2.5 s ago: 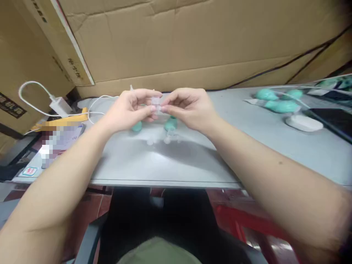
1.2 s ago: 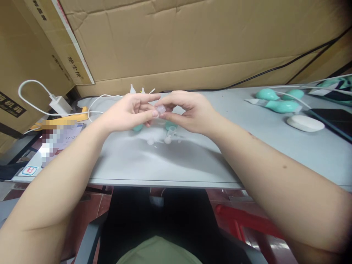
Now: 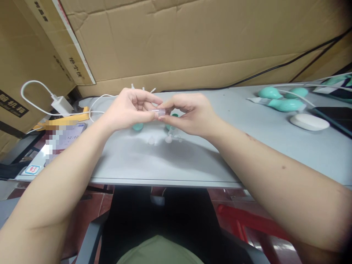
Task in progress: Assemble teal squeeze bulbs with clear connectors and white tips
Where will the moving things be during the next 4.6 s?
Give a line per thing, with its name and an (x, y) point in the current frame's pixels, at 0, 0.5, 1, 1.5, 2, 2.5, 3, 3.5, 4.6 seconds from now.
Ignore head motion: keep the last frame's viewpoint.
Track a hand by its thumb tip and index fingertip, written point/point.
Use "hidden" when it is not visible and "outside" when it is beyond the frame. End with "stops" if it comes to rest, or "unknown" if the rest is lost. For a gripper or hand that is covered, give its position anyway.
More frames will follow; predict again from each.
teal squeeze bulb: (137, 127) (137, 127) (136, 122) (144, 121) (145, 114) (148, 111) (150, 109) (152, 111) (154, 110)
clear connector with side tube: (160, 113) (159, 115) (166, 98) (166, 106) (168, 96) (164, 103) (165, 102) (164, 108) (162, 110)
left hand: (165, 119)/(162, 104) (166, 122)/(165, 104) (139, 127)/(134, 119) (147, 126)/(147, 124) (147, 117)/(142, 119) (155, 114)/(151, 117) (159, 112)/(154, 115) (156, 114)/(154, 116) (153, 114)/(151, 114)
right hand: (156, 120)/(157, 117) (155, 120)/(157, 120) (162, 103)/(165, 101) (158, 112)/(167, 106) (159, 100)/(161, 91) (156, 107)/(164, 97) (156, 106)/(163, 95) (151, 103)/(166, 107) (146, 101)/(168, 110)

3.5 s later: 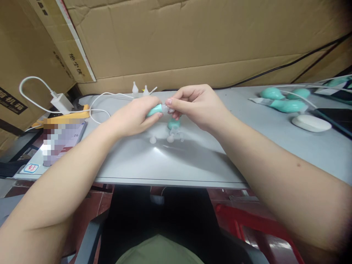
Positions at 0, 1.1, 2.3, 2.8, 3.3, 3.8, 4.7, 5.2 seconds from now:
teal squeeze bulb: (155, 110) (157, 108) (144, 98) (140, 99) (140, 101) (133, 100) (146, 111) (147, 110)
clear connector with side tube: (167, 107) (165, 109) (157, 92) (151, 91) (151, 94) (145, 95) (158, 106) (159, 105)
white nozzle tip: (153, 139) (153, 139) (153, 139) (161, 125) (170, 108) (168, 111) (169, 105) (168, 104)
left hand: (159, 113)/(156, 115) (155, 113)/(153, 113) (158, 95)/(145, 104) (158, 101)/(148, 97) (153, 101)/(147, 104) (149, 102)/(142, 103) (162, 113)/(153, 115) (164, 112)/(155, 115)
right hand: (154, 101)/(169, 106) (149, 99)/(171, 109) (158, 93)/(168, 96) (155, 137)/(155, 146) (164, 109)/(168, 106) (161, 118)/(164, 111) (162, 112)/(163, 103) (162, 108)/(162, 103)

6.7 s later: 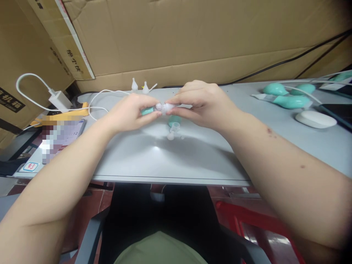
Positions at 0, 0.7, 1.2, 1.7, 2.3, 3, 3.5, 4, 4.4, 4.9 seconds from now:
teal squeeze bulb: (147, 111) (149, 113) (149, 111) (135, 107) (135, 110) (136, 108) (136, 108) (136, 108) (136, 108) hidden
clear connector with side tube: (161, 108) (161, 109) (160, 108) (134, 92) (132, 97) (132, 98) (132, 98) (132, 98) hidden hidden
white nozzle tip: (168, 108) (167, 108) (166, 106) (133, 81) (131, 91) stops
white nozzle tip: (171, 136) (171, 136) (171, 136) (171, 136) (171, 136) hidden hidden hidden (153, 94) (163, 105)
left hand: (158, 112)/(159, 115) (158, 113)/(150, 115) (160, 111)/(154, 114) (139, 93)/(134, 94) (134, 103)/(130, 90) (167, 136)/(174, 135) (158, 135)/(159, 139) (154, 134)/(162, 139) (155, 91)/(154, 89) (163, 109)/(163, 100)
right hand: (164, 108)/(161, 111) (164, 112)/(166, 117) (159, 109)/(164, 116) (167, 91)/(162, 94) (166, 98)/(165, 103) (190, 135)/(194, 137) (192, 138)/(191, 144) (193, 138)/(194, 144) (168, 121)/(175, 116) (160, 105)/(167, 99)

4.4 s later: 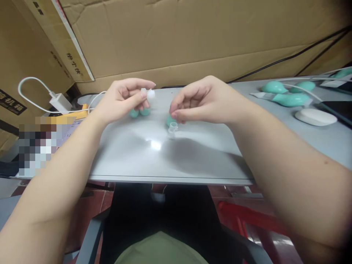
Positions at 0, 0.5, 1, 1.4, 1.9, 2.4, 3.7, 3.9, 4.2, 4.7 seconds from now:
white nozzle tip: (151, 95) (160, 105) (160, 103) (160, 103) (160, 103) (161, 103) (163, 109) stops
left hand: (152, 92)/(151, 90) (161, 109)/(160, 101) (161, 110)/(160, 100) (162, 110)/(159, 102) (162, 108)/(159, 102) (166, 109)/(161, 109) (160, 113)/(160, 112) (161, 113)/(160, 110) (162, 115)/(163, 112) (163, 114)/(160, 114)
right hand: (165, 121)/(172, 116) (158, 105)/(164, 100) (157, 104)/(163, 97) (158, 105)/(162, 99) (156, 105)/(163, 100) (155, 106)/(164, 101) (159, 113)/(168, 107) (160, 112)/(168, 106) (164, 111)/(168, 106) (157, 114)/(166, 107)

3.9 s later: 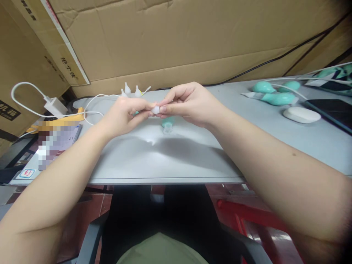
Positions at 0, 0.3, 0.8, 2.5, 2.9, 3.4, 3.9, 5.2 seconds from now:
white nozzle tip: (156, 110) (156, 111) (156, 111) (148, 136) stops
clear connector collar: (167, 128) (167, 128) (167, 128) hidden hidden (160, 106) (159, 106) (157, 109)
left hand: (155, 114)/(155, 111) (155, 116)/(157, 114) (157, 116)/(154, 116) (157, 105)/(153, 104) (156, 108)/(157, 96) (161, 106)/(157, 98) (163, 107)/(159, 96) (165, 105)/(155, 110)

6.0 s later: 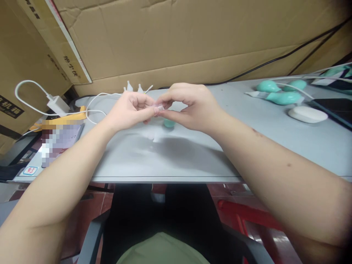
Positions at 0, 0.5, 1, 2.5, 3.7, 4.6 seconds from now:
teal squeeze bulb: (169, 122) (169, 122) (169, 122) (157, 107) (144, 106) (144, 106)
clear connector with side tube: (159, 108) (159, 106) (161, 103) (160, 92) (163, 98) (162, 101)
left hand: (166, 111)/(155, 112) (166, 107)/(156, 112) (163, 104)/(157, 107) (170, 115)/(163, 111) (149, 114)/(150, 109) (152, 110)/(151, 107)
right hand: (152, 113)/(155, 112) (151, 112)/(155, 109) (155, 107)/(155, 105) (154, 95)/(159, 94) (155, 102)/(164, 98) (152, 107)/(164, 101)

